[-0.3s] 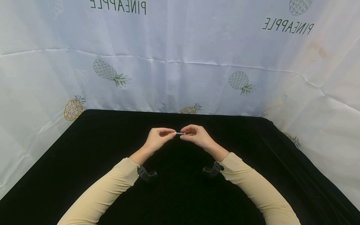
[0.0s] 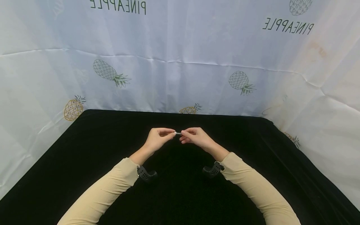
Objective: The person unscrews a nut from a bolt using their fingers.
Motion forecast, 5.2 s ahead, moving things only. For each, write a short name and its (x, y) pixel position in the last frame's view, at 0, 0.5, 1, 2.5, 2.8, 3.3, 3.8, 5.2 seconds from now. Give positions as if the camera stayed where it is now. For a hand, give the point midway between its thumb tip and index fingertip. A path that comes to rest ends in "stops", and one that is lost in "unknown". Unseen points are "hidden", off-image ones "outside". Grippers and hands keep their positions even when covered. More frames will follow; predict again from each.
silver metal bolt: (179, 134) (179, 134) (179, 134) (176, 135) (175, 136) (174, 137) (173, 140) (171, 144)
small silver nut: (185, 134) (185, 134) (185, 134) (188, 135) (189, 136) (190, 137) (192, 139) (193, 145)
left hand: (174, 133) (174, 134) (174, 134) (171, 135) (170, 136) (169, 138) (168, 140) (166, 144)
right hand: (181, 134) (181, 136) (181, 136) (184, 137) (186, 137) (189, 138) (192, 142) (194, 147)

